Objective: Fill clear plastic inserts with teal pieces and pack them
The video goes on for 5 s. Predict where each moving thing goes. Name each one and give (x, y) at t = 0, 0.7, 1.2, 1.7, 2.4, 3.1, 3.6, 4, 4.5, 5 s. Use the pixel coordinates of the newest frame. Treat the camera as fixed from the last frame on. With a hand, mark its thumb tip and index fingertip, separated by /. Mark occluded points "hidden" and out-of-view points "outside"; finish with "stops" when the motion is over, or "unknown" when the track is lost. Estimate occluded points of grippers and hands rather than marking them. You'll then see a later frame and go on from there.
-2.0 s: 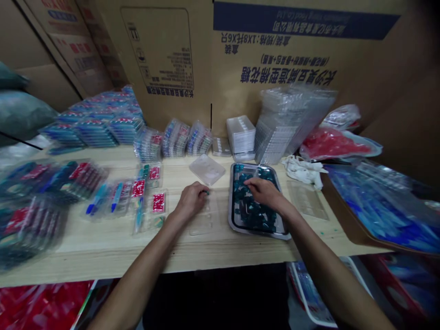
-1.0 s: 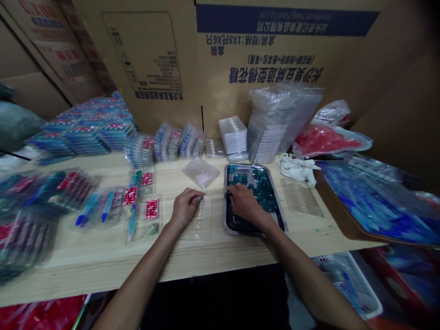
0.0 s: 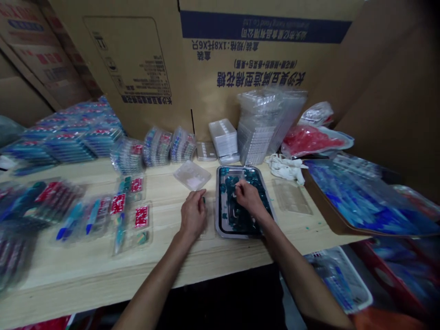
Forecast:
teal square piece: hidden (210, 194) (202, 202) (204, 206) stops
teal square piece: hidden hidden hidden hidden (199, 203) (203, 209) (204, 210) stops
teal square piece: hidden hidden hidden hidden hidden hidden hidden (224, 196) (202, 204) hidden
left hand: (205, 200)/(210, 191) (210, 195)/(210, 192) (201, 205)/(206, 202) (203, 207)/(207, 201) (202, 204)/(201, 200) (208, 211)/(210, 205) (228, 196)/(231, 195) (222, 197)/(221, 192) (203, 206)/(201, 201) (206, 225)/(213, 226)
right hand: (238, 187)/(234, 189) (228, 197)/(225, 196) (233, 200)/(230, 199) (231, 210)/(227, 205) (232, 214)/(229, 212) (238, 210)/(235, 206) (246, 201)/(242, 195) (234, 202)/(225, 198) (240, 209)/(231, 202) (245, 215)/(242, 209)

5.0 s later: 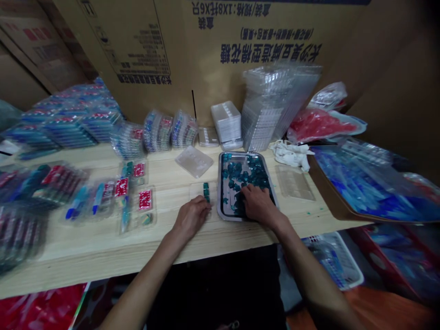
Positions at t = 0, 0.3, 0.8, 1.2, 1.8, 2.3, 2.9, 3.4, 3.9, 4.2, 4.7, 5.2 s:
clear plastic insert: (206, 202) (206, 202) (206, 202) (206, 202) (206, 202) (206, 202) (206, 202) (206, 202) (206, 202) (203, 197) (205, 201) (196, 210)
teal square piece: (206, 185) (206, 185) (206, 185) (206, 185) (206, 185) (206, 185) (206, 185) (206, 185) (206, 185) (202, 183) (207, 185) (198, 193)
teal square piece: hidden hidden hidden (228, 185) (222, 188) (222, 192) (212, 196) (198, 205) (211, 208) (210, 208) hidden hidden
left hand: (207, 210)/(214, 211) (211, 199)/(216, 194) (233, 189)/(234, 185) (230, 186)/(227, 180) (222, 190)/(222, 182) (222, 195)/(224, 186) (211, 195)/(214, 190) (200, 205)/(200, 201) (209, 215)/(216, 213) (208, 212)/(214, 211) (201, 222)/(211, 215) (198, 241)/(207, 235)
right hand: (246, 201)/(243, 196) (246, 189)/(239, 186) (243, 191)/(241, 187) (234, 191)/(230, 183) (226, 192)/(225, 192) (224, 194)/(224, 195) (220, 195)/(216, 194) (220, 200)/(213, 200) (221, 205)/(213, 206) (221, 204)/(214, 206) (213, 205)/(205, 201) (197, 216)/(195, 210)

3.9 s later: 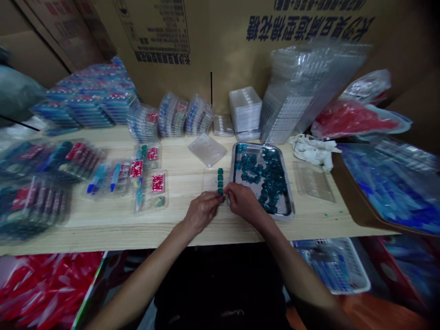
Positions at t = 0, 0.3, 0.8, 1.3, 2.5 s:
clear plastic insert: (219, 186) (217, 183) (218, 188) (208, 196) (208, 203)
teal square piece: (220, 171) (216, 169) (220, 172) (211, 179) (207, 185)
teal square piece: (220, 178) (216, 175) (219, 178) hidden (208, 192)
teal square piece: (220, 184) (217, 182) hidden hidden (208, 200)
teal square piece: (220, 191) (218, 188) hidden hidden (209, 208)
teal square piece: (221, 196) (220, 196) hidden hidden (209, 218)
left hand: (219, 203)/(226, 201) (218, 200)/(224, 199) (210, 208)/(221, 202) (207, 226)/(216, 221) (197, 184)/(200, 185)
right hand: (232, 194)/(223, 194) (232, 193)/(224, 194) (223, 194)/(216, 189) (207, 202)/(205, 196) (228, 192)/(219, 187)

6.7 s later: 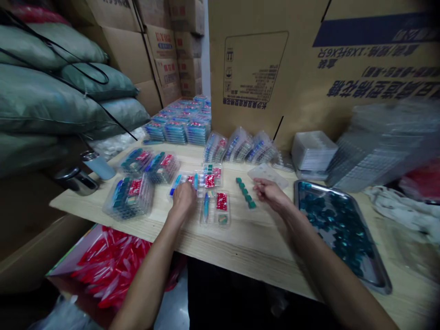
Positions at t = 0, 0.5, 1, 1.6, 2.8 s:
clear plastic insert: (245, 192) (268, 220) stops
blister pack with blue pen and red beads: (195, 184) (244, 192) (242, 201) (240, 211) (244, 215)
teal square piece: (239, 181) (261, 203) stops
teal square piece: (242, 186) (264, 210) stops
teal square piece: (245, 192) (267, 218) stops
teal square piece: (248, 198) (271, 226) stops
teal square piece: (252, 204) (275, 236) stops
left hand: (193, 187)/(192, 189) (231, 196)/(232, 187) unknown
right hand: (256, 189)/(253, 182) (298, 219)/(289, 208) (383, 233)/(366, 220) (335, 235)/(323, 224) (365, 249)/(350, 240)

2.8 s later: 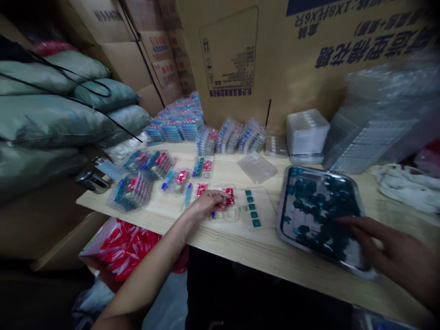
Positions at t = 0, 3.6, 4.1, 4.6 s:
left hand: (225, 200)/(228, 196) (200, 232)/(204, 228) (190, 221)/(189, 219) (216, 193)/(216, 184)

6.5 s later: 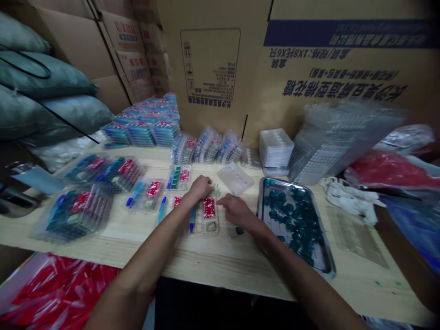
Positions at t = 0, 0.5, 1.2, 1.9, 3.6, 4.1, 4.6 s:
left hand: (211, 187)/(211, 186) (205, 190)/(208, 189) (198, 241)/(215, 232) (205, 230)/(211, 230) (192, 183)/(196, 182) (183, 188)/(186, 188) (180, 188)/(182, 190)
right hand: (228, 211)/(216, 207) (217, 193)/(214, 188) (216, 193)/(213, 186) (299, 179)/(296, 173) (303, 189)/(303, 194) unknown

